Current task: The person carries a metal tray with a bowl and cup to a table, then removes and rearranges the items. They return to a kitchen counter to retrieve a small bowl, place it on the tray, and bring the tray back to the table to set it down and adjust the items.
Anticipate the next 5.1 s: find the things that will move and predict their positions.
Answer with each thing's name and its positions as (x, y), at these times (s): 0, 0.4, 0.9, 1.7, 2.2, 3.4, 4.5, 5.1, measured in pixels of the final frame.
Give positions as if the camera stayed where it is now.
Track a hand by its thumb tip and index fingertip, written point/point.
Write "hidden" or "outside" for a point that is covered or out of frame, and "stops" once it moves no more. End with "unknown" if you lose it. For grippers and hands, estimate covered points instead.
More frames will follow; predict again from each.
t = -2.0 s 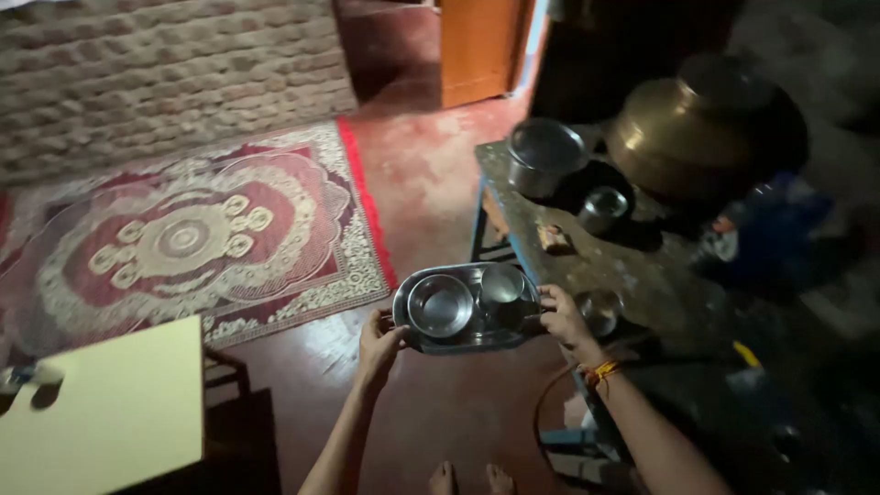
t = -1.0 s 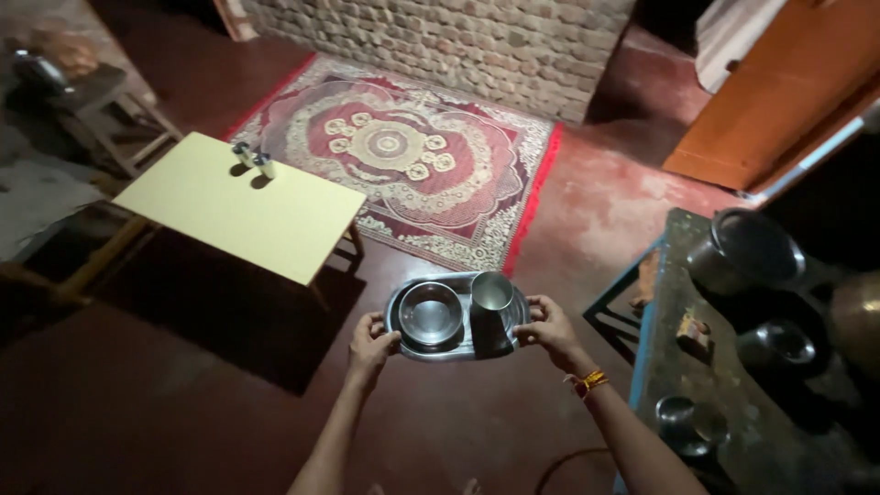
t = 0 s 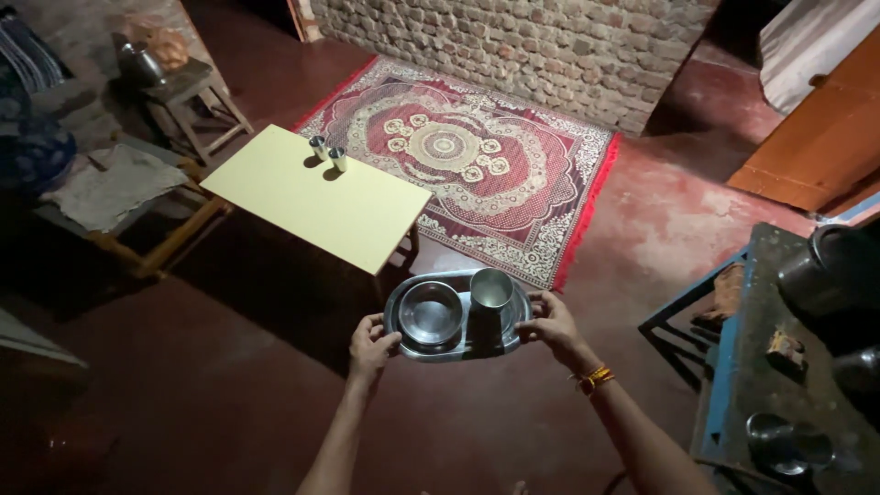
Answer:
oval steel tray: (458, 316) (430, 309) (412, 288) (390, 239) (355, 233) (317, 202) (302, 176) (275, 170)
shallow steel bowl: (430, 313) (403, 307) (385, 289) (365, 244) (328, 237) (291, 204) (278, 177) (251, 169)
steel cup of milk: (491, 294) (461, 285) (438, 261) (409, 210) (377, 205) (341, 178) (325, 153) (301, 150)
left hand: (397, 334)/(389, 316) (370, 328)/(362, 311) (355, 315)/(345, 302) (340, 274)/(327, 265) (302, 264)/(291, 255) (262, 228)/(257, 218) (251, 199)/(245, 191) (223, 187)/(218, 178)
right hand: (518, 324)/(523, 298) (487, 313)/(491, 289) (466, 282)/(468, 259) (442, 222)/(437, 205) (408, 219)/(405, 201) (368, 195)/(368, 179) (348, 167)/(350, 154) (319, 169)/(326, 156)

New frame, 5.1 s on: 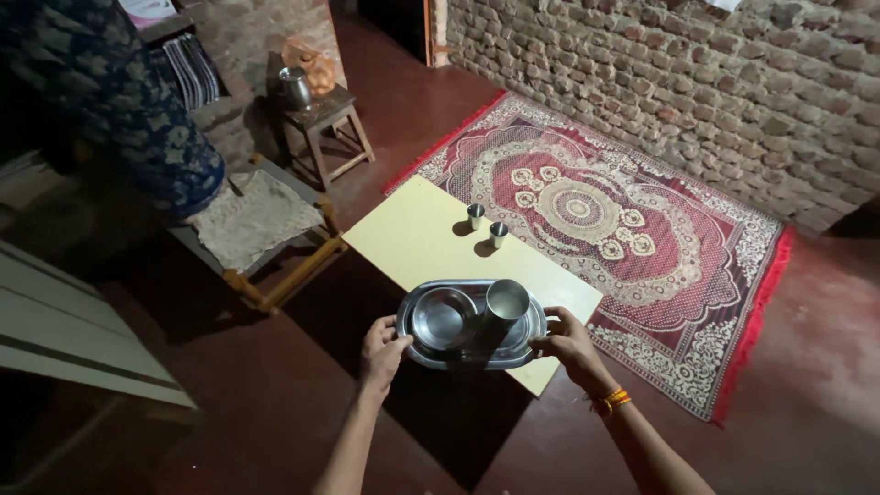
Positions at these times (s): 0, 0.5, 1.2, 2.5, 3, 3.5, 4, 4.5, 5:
oval steel tray: (472, 325) (469, 316) (489, 271) (455, 253) (454, 249) (458, 233) (457, 221) (441, 202) (433, 207)
shallow steel bowl: (444, 319) (443, 308) (465, 264) (433, 244) (432, 240) (437, 223) (438, 212) (424, 192) (420, 196)
steel cup of milk: (506, 304) (503, 299) (522, 254) (488, 242) (486, 240) (491, 224) (488, 213) (470, 198) (462, 208)
left hand: (409, 336)/(401, 318) (407, 323)/(404, 307) (432, 278)/(427, 264) (402, 253)/(401, 239) (401, 247)/(400, 234) (409, 230)/(409, 219) (410, 218)/(410, 207) (396, 195)/(399, 186) (395, 197)/(400, 189)
right hand: (533, 340)/(535, 314) (526, 334)/(533, 310) (544, 284)/(549, 264) (503, 273)/(512, 256) (496, 269)/(509, 253) (500, 253)/(511, 238) (495, 239)/(507, 225) (473, 223)/(488, 213) (457, 231)/(476, 222)

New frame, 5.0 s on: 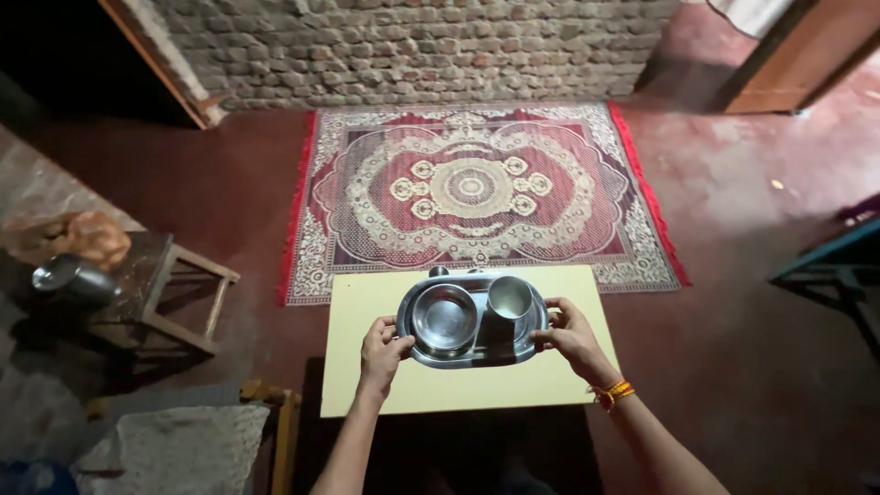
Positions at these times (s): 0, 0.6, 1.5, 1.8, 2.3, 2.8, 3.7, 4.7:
oval steel tray: (472, 320) (496, 332) (453, 340) (449, 349) (455, 356) (451, 357) stops
shallow steel bowl: (444, 318) (467, 327) (428, 333) (426, 340) (433, 354) stops
steel cup of milk: (507, 301) (530, 313) (489, 334) (484, 345) (485, 353) (480, 353) (476, 356) (472, 355)
left hand: (411, 338)/(403, 321) (434, 347)/(426, 329) (398, 349)/(395, 332) (397, 356)/(393, 341) (409, 376)/(402, 364) stops
right hand: (533, 334)/(536, 307) (556, 346)/(560, 319) (505, 360)/(516, 335) (499, 368)/(511, 343) (503, 364)/(510, 341) (496, 365)/(502, 344) (491, 368)/(499, 348) (487, 368)/(497, 348)

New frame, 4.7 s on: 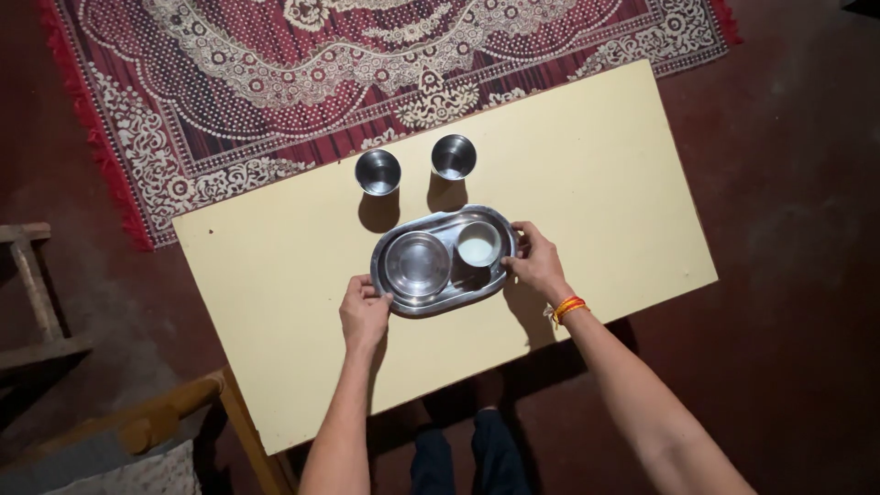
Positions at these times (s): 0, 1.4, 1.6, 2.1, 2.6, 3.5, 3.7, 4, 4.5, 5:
oval steel tray: (444, 261) (445, 254) (445, 254) (445, 254) (444, 249) (454, 281) (456, 287) (462, 293) (467, 299) (464, 301)
shallow steel bowl: (417, 265) (418, 257) (418, 257) (418, 257) (417, 252) (427, 285) (429, 293) (435, 299) (442, 305) (441, 306)
steel cup of milk: (477, 245) (481, 239) (479, 237) (478, 237) (480, 232) (487, 265) (489, 272) (496, 281) (503, 288) (498, 290)
left hand: (390, 293)/(378, 281) (469, 267)/(455, 228) (468, 267)/(454, 228) (410, 281)/(396, 251) (391, 289)/(367, 266) (402, 323)/(385, 303) (404, 329)/(386, 310) (408, 333)/(390, 312) (415, 339)/(396, 319) (408, 338)/(395, 326)
right hand: (502, 260)/(511, 228) (478, 263)/(488, 204) (479, 261)/(486, 203) (495, 287)/(501, 267) (511, 248)/(520, 221) (515, 277)/(524, 248) (518, 283)/(526, 254) (522, 294)/(533, 265) (529, 300)/(539, 270) (531, 316)/(532, 311)

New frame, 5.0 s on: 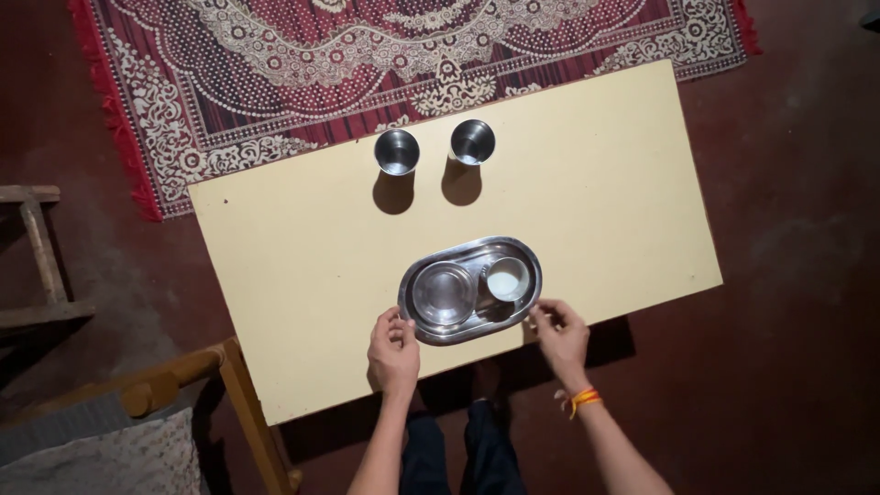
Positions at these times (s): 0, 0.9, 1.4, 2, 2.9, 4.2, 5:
shallow steel bowl: (445, 293) (438, 291) (437, 294) (437, 299) (396, 263) (385, 220) (389, 231)
left hand: (411, 323)/(398, 309) (417, 308)/(408, 298) (420, 309)/(409, 300) (416, 316)/(404, 300) (373, 284)/(360, 270) (369, 244)/(355, 230) (446, 301)/(436, 284)
right hand: (534, 308)/(535, 303) (461, 322)/(467, 295) (459, 326)/(463, 304) (459, 317)/(467, 310) (430, 271)/(432, 261) (418, 223)/(420, 213) (489, 301)/(508, 267)

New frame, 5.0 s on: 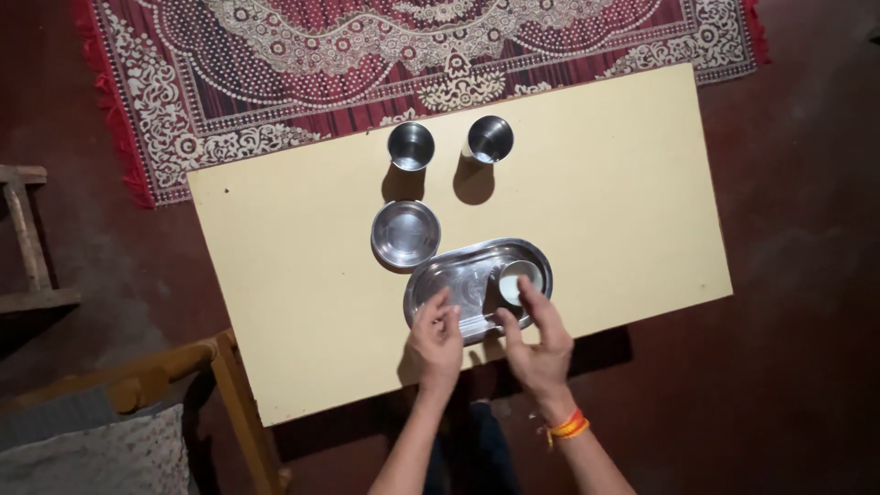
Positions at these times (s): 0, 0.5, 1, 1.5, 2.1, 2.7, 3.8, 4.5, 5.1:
steel cup of milk: (518, 283) (518, 283) (516, 290) (498, 288) (427, 250) (410, 231) stops
left hand: (454, 309)/(446, 290) (494, 315)/(486, 281) (496, 311)/(496, 267) (478, 313)/(473, 266) (415, 276)/(400, 234) (401, 256)/(384, 217) (399, 257)/(382, 216) (380, 205)/(363, 172) (401, 165)/(393, 126)
right hand: (502, 312)/(523, 279) (516, 321)/(549, 268) (515, 310)/(531, 267) (501, 310)/(511, 263) (435, 272)/(436, 222) (415, 255)/(416, 205) (416, 254)/(416, 199) (448, 202)/(445, 143) (419, 173)/(430, 99)

